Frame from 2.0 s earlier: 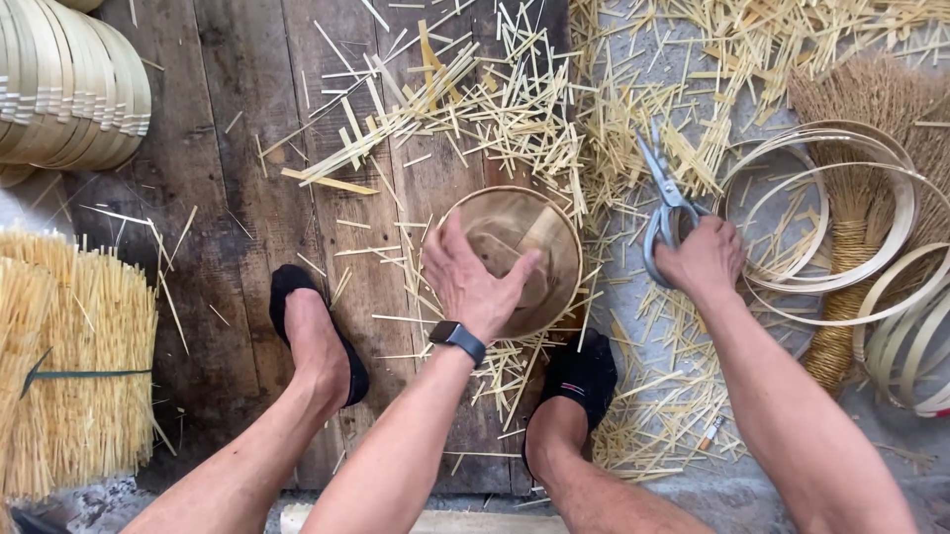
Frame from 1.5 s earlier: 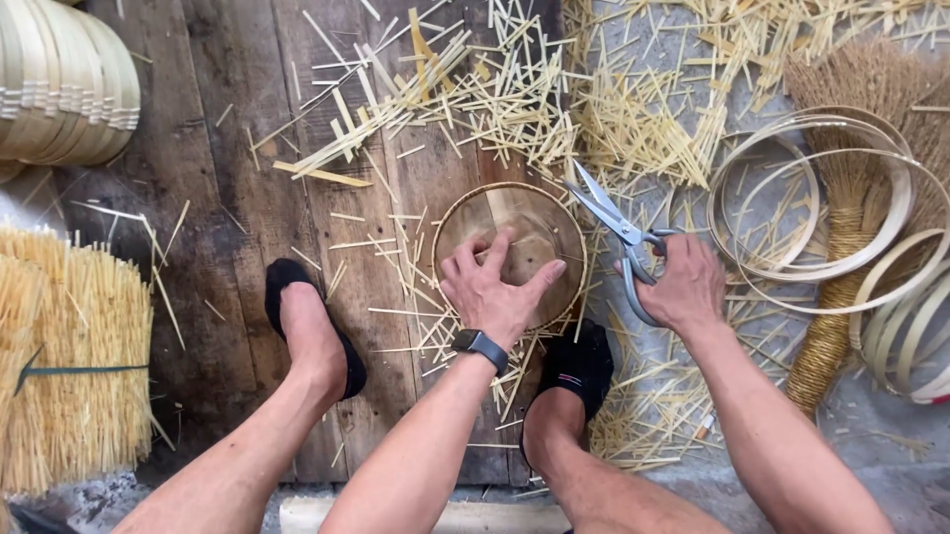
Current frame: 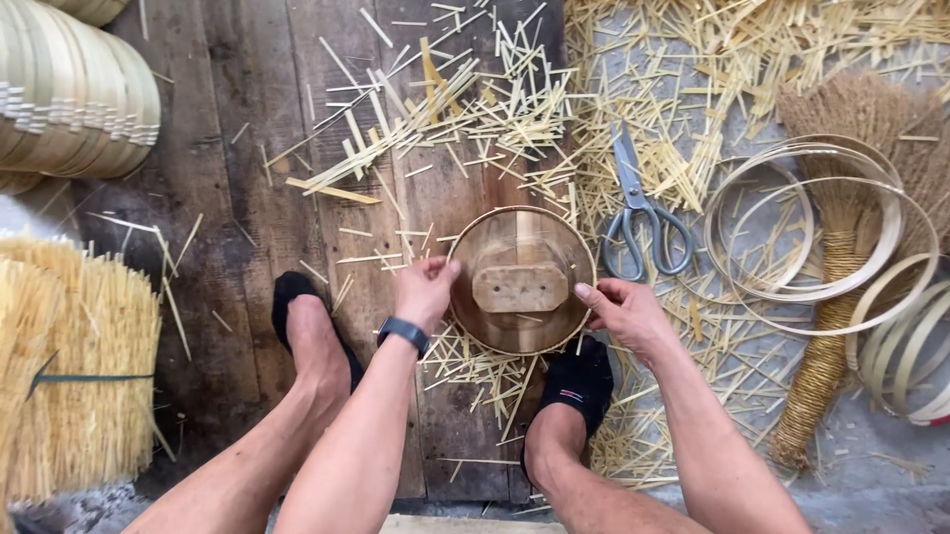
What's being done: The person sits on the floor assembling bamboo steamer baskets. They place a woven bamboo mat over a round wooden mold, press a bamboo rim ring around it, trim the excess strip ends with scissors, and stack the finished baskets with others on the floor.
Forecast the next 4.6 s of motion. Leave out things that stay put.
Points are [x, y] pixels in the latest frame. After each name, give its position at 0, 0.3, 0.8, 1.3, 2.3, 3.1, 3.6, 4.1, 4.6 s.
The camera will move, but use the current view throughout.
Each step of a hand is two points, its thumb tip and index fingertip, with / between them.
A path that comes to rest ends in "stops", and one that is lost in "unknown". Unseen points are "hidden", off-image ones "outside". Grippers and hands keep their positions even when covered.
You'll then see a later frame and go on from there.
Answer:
round wooden mold: [521, 280] [519, 287] [514, 252] [527, 272] [598, 288] [546, 294] [462, 276] [490, 279] [492, 270]
round woven bamboo basket: [521, 280] [520, 287] [515, 251] [508, 259] [460, 255] [229, 76] [226, 73] [226, 73] [270, 98]
left hand: [457, 257]/[449, 254] [459, 280]/[449, 276] [484, 307]/[492, 304] [521, 332]/[481, 264] [413, 297]/[412, 277] [295, 155]/[303, 133] [388, 194]/[386, 187] [173, 246]/[124, 215] [261, 159]/[261, 179]
right hand: [582, 289]/[585, 287] [582, 289]/[584, 289] [572, 297]/[565, 298] [536, 303]/[592, 247] [690, 304]/[655, 257] [664, 329]/[638, 282] [594, 285]/[553, 264] [603, 267]/[588, 269] [656, 277]/[688, 244]

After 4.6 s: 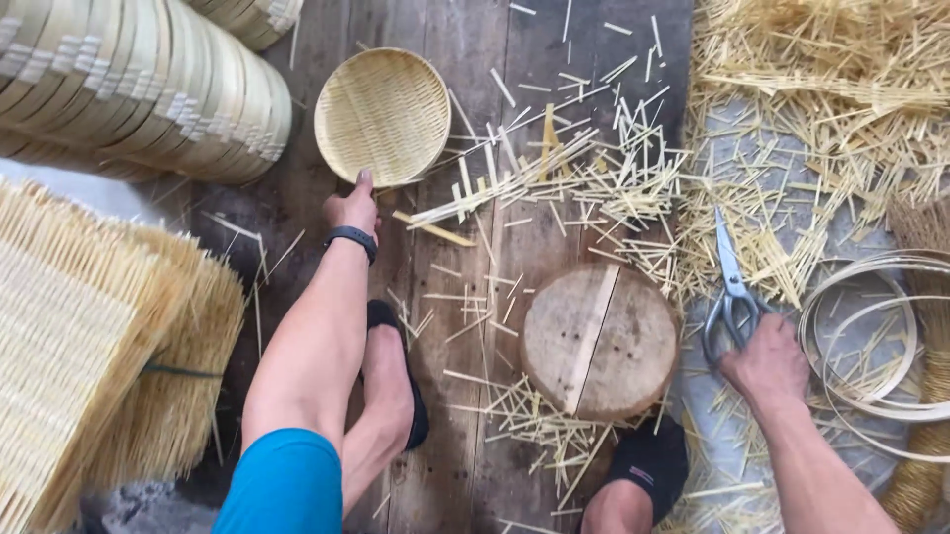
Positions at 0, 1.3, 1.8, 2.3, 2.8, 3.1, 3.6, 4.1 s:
metal scissors: [735, 285] [713, 280] [583, 216] [712, 286] [713, 295] stops
round wooden mold: [600, 341] [600, 341] [600, 341] [600, 341] [600, 341] [579, 330] [565, 312] hidden
round woven bamboo basket: [383, 117] [571, 262] [384, 117] [366, 107] stops
woven bamboo mat: hidden hidden hidden hidden [63, 294] [27, 340] [274, 207] [586, 297]
bunch of bamboo strip offcuts: [508, 181] [508, 181] [525, 167] hidden hidden hidden hidden hidden
left hand: [365, 172]/[359, 189] [495, 267]/[482, 225] [368, 162]/[367, 157] [477, 234]/[452, 208] [307, 221]/[277, 178] [284, 276]/[272, 228] [416, 359]/[447, 318] [503, 290]/[466, 256]
right hand: [733, 348]/[771, 321] [704, 313]/[731, 319] [577, 232]/[623, 242] [701, 294]/[720, 289] [683, 334]/[720, 329] [630, 342]/[613, 342] [711, 310]/[661, 302] [654, 317]/[661, 293]

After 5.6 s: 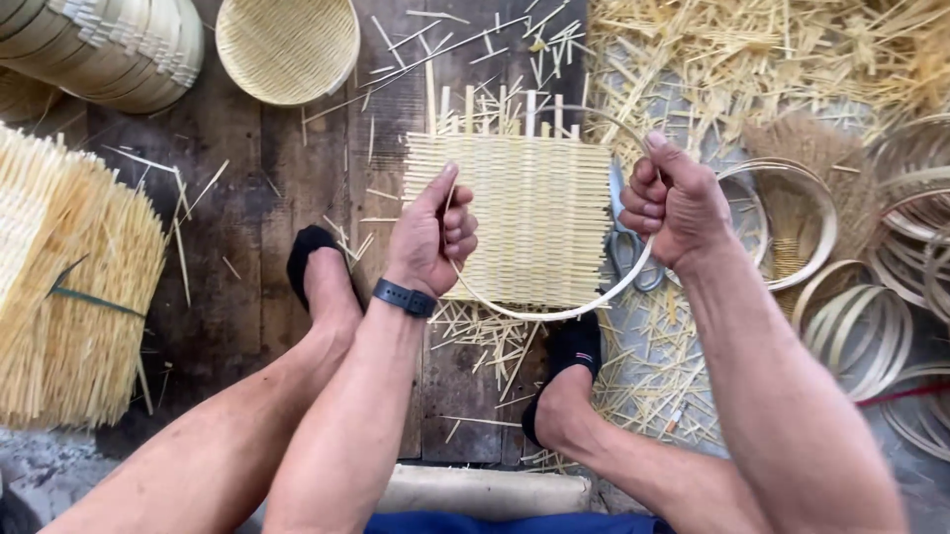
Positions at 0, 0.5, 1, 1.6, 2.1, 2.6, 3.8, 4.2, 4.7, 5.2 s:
woven bamboo mat: [508, 217] [508, 217] [508, 217] [508, 217] [508, 217] [513, 189] [502, 200] [509, 211] [524, 203] [523, 194]
bamboo rim ring: [549, 212] [518, 213] [488, 212] [495, 218] [499, 214] [512, 213] [502, 218] [507, 227] [513, 213] [510, 206]
left hand: [442, 164]/[458, 194] [420, 179]/[439, 204] [415, 202]/[410, 189] [424, 219]/[418, 205] [426, 219]/[421, 209] [505, 148]/[506, 134] [500, 141]/[493, 149] [499, 151]/[497, 157] [507, 267]/[522, 260] [534, 236]/[521, 171]
right hand: [650, 135]/[653, 176] [621, 162]/[609, 189] [561, 206]/[564, 199] [564, 212]/[570, 201] [567, 219]/[573, 212] [460, 286]/[469, 210] [520, 154]/[520, 138] [560, 138]/[548, 139] [675, 263]/[677, 256] [629, 276]/[635, 266]

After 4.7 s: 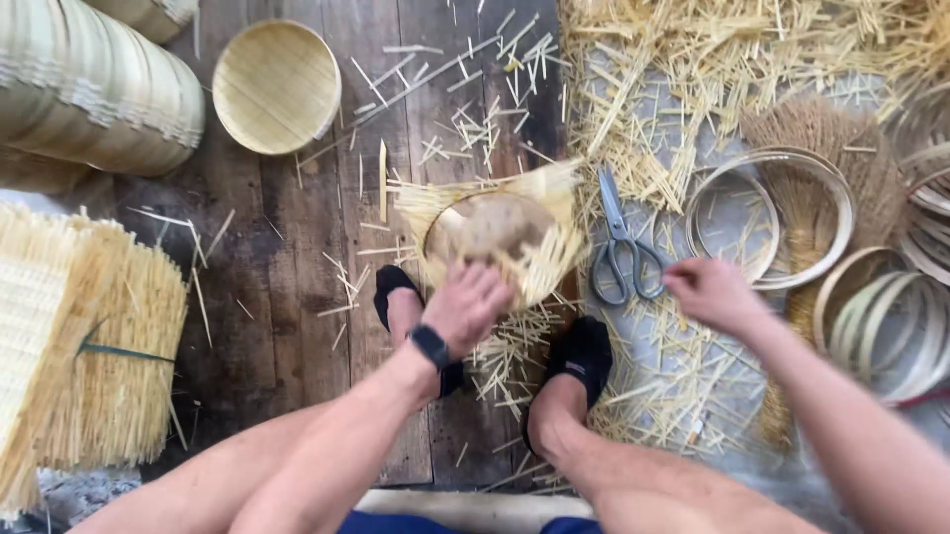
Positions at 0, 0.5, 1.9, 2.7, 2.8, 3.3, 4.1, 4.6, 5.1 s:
metal scissors: [617, 233] [621, 244] [595, 224] [603, 217] [587, 207] [592, 216] [598, 223] [596, 215] [596, 211]
left hand: [488, 295]/[501, 288] [517, 259]/[498, 198] [535, 262]/[515, 204] [524, 261]/[480, 208] [524, 259]/[490, 199] [510, 270]/[504, 199] [497, 276]/[520, 221] [542, 275]/[510, 215] [529, 281]/[517, 225]
right hand: [664, 277]/[668, 269] [625, 290]/[633, 278] [609, 245]/[630, 241] [613, 236]/[643, 224] [595, 228]/[634, 216] [621, 230]/[638, 226] [631, 231]/[645, 235] [630, 227]/[638, 228] [612, 224]/[637, 223]

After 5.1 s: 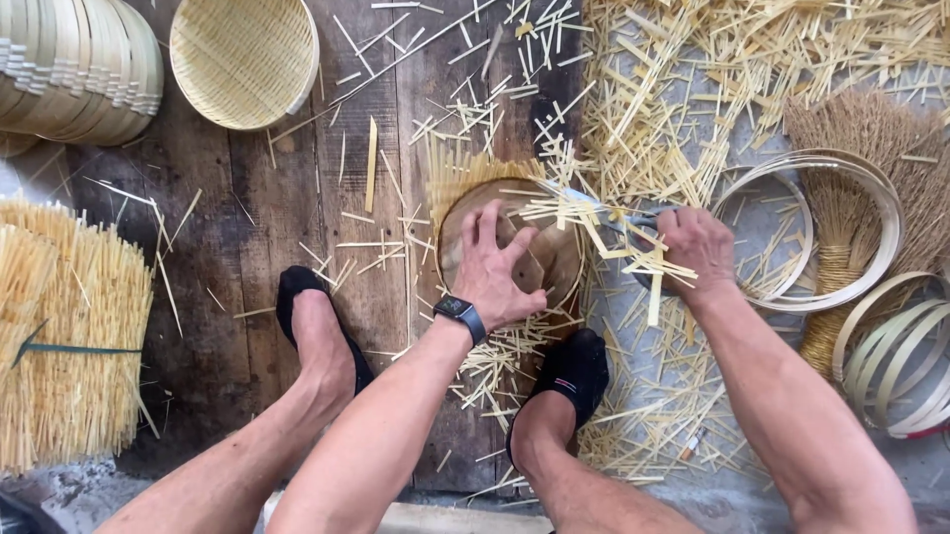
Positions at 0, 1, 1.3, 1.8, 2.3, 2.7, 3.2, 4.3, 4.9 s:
metal scissors: [620, 218] [603, 221] [601, 222] [590, 227] [603, 219] [672, 184] stops
round wooden mold: [512, 249] [513, 259] [517, 264] [507, 269] [507, 269] [512, 272] [531, 268] [530, 240] [523, 264]
woven bamboo mat: [511, 246] [513, 258] [517, 264] [507, 269] [507, 269] [512, 272] [531, 268] [530, 240] [508, 257]
bamboo rim ring: [512, 249] [513, 259] [517, 264] [507, 269] [507, 269] [512, 272] [531, 268] [530, 240] [511, 260]
left hand: [537, 297]/[529, 233] [517, 287]/[534, 214] [508, 289]/[529, 213] [499, 294]/[544, 242] [496, 307]/[546, 266] [486, 221]/[465, 212] [528, 190]/[510, 197] [489, 280]/[498, 276] [491, 258]/[481, 228]
right hand: [638, 233]/[666, 234] [632, 235]/[656, 229] [615, 245]/[656, 228] [640, 252]/[651, 231] [645, 247]/[650, 241] [660, 245]/[695, 223] [583, 237]/[594, 235] [587, 274]/[579, 265] [512, 295]/[552, 255]

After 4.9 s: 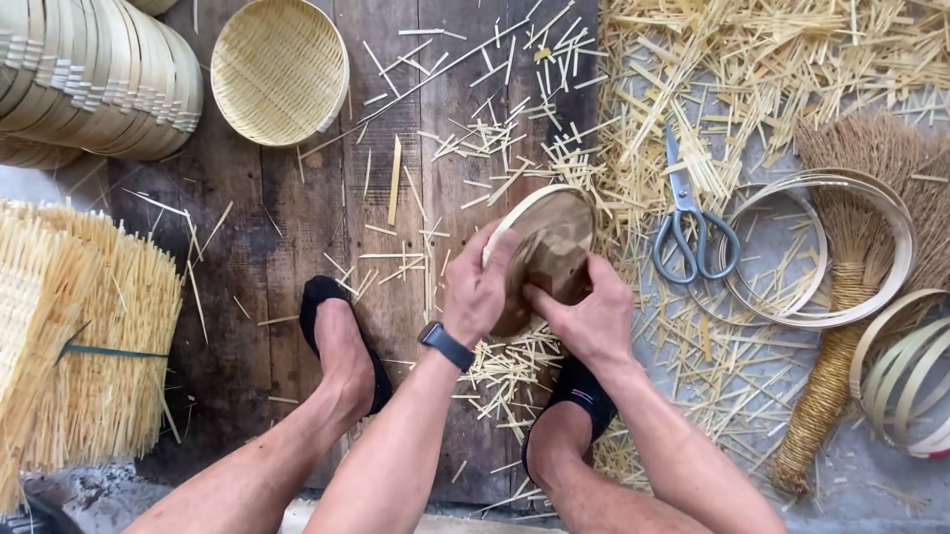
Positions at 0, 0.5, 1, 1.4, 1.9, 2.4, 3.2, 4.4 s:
round wooden mold: [543, 260] [556, 267] [638, 264] [622, 302] [627, 313] [627, 313] [516, 238] hidden
woven bamboo mat: [530, 252] [501, 254] [486, 218] [372, 83] [275, 57] [276, 56] [266, 63] [266, 63]
bamboo rim ring: [533, 255] [504, 255] [486, 218] [372, 83] [275, 57] [276, 56] [266, 63] [266, 63]
woven bamboo mat: hidden hidden hidden [12, 328] [12, 328] [12, 328] outside [525, 241]
left hand: [513, 252]/[502, 226] [452, 229]/[471, 234] [438, 281]/[442, 249] [382, 168]/[395, 165] [325, 122]/[329, 109] [314, 130]/[316, 112] [255, 247]/[248, 213] [441, 257]/[425, 243]
right hand: [532, 291]/[570, 254] [571, 293]/[586, 263] [658, 287]/[656, 267] [637, 319]/[642, 289] [638, 329]/[648, 298] [638, 329]/[648, 300] [568, 267]/[561, 259] [589, 274]/[594, 260]

